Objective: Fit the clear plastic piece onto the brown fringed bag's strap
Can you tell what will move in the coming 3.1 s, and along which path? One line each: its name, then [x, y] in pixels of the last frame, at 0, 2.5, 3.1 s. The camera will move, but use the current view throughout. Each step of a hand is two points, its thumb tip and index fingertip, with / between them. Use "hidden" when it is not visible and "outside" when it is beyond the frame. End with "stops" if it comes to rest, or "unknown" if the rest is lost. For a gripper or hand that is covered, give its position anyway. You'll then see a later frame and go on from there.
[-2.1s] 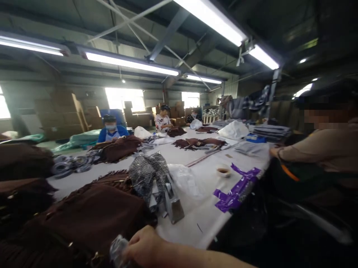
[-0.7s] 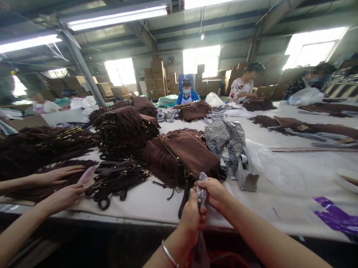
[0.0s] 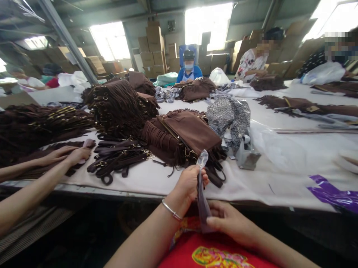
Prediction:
clear plastic sleeve with brown strap inside: [202, 195] [203, 172] [197, 188]
left hand: [203, 166]/[203, 169] [205, 151]/[204, 155] [196, 166]/[199, 171]

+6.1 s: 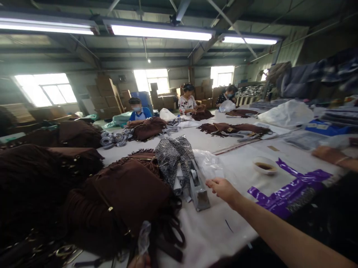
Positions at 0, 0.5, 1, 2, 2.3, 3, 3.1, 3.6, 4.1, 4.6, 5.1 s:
clear plastic sleeve with brown strap inside: hidden [143, 249] [140, 258] outside outside outside outside outside stops
piece of clear tape: [205, 182] [201, 198] [196, 237] outside hidden hidden hidden hidden hidden hidden hidden
right hand: [207, 181]/[209, 190] [203, 198]/[205, 201] [196, 236]/[202, 244] outside outside outside/[128, 259] outside/[130, 259] outside/[141, 264] outside outside outside

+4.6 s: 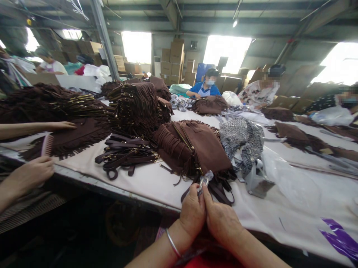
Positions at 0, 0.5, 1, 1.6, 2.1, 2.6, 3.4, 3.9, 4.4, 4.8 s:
clear plastic sleeve with brown strap inside: [202, 188] [203, 188] [204, 190] [206, 189] [198, 211] [201, 214] [203, 215] [204, 215] [205, 213] [211, 191]
left hand: [203, 192]/[201, 186] [202, 191]/[205, 192] [204, 190]/[205, 192] [204, 190]/[206, 191] [207, 190]/[207, 196] [207, 196]/[209, 203] [203, 191]/[204, 196] [205, 190]/[205, 195] [205, 192]/[207, 198] [209, 208]/[215, 200]
right hand: [212, 208]/[204, 186] [215, 209]/[206, 188] [217, 191]/[214, 202] [211, 192]/[211, 199] [209, 192]/[209, 198] [205, 196]/[205, 198] [207, 188]/[211, 197] [208, 188]/[215, 196] [208, 190]/[215, 201] [210, 188]/[216, 199]

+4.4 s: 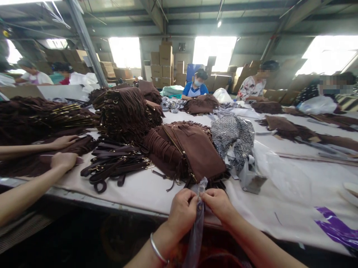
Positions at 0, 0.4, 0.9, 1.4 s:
clear plastic sleeve with brown strap inside: [197, 220] [203, 195] [200, 215] [201, 211]
left hand: [196, 196]/[198, 203] [202, 214]/[207, 203] [209, 196]/[209, 208] [204, 182]/[200, 183]
right hand: [200, 193]/[208, 204] [202, 191]/[208, 202] [203, 190]/[207, 206] [224, 197]/[220, 204]

